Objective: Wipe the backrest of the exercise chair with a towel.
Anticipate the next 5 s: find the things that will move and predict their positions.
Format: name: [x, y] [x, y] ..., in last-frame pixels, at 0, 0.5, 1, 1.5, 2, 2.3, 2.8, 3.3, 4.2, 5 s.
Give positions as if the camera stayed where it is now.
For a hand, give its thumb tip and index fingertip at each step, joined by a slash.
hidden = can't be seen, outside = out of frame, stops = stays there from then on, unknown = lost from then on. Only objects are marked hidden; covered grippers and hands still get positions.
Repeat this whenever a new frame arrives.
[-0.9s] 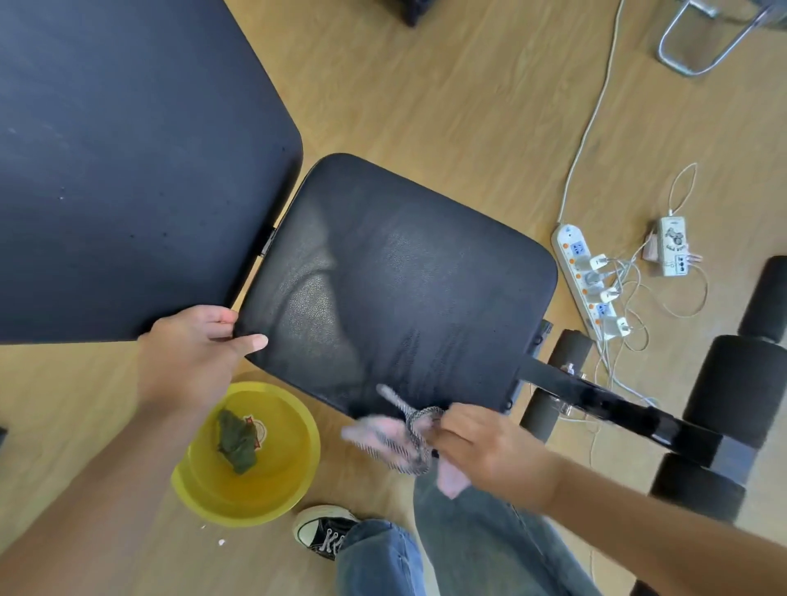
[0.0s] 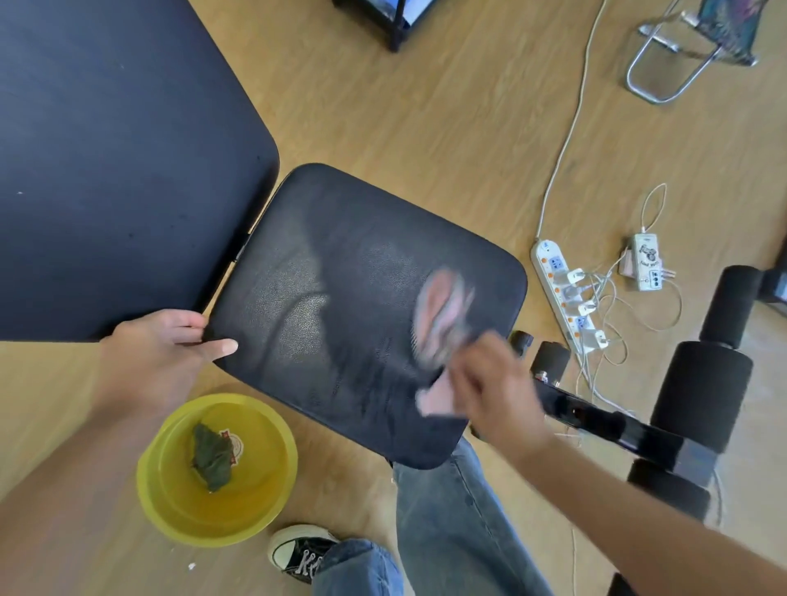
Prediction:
pink and gray towel: [440, 338] [470, 310] [449, 325] [407, 337] [302, 395] [237, 343] [241, 311] [353, 288] hidden [242, 279]
left hand: [243, 342]/[213, 321] [241, 339]/[212, 322] [240, 339]/[215, 326] [242, 339]/[209, 317] [242, 340]/[213, 315] [205, 350]/[208, 331] [215, 341]/[209, 329] [226, 341]/[203, 331] [178, 336]/[207, 323] [246, 349]/[221, 350]
right hand: [462, 362]/[463, 378] [507, 318]/[509, 329] [471, 354]/[470, 366] [430, 366]/[427, 370] [357, 390]/[331, 386] [262, 326]/[242, 323] [242, 267]/[231, 265] [392, 276]/[381, 275] [382, 439]/[370, 438] [277, 259]/[261, 271]

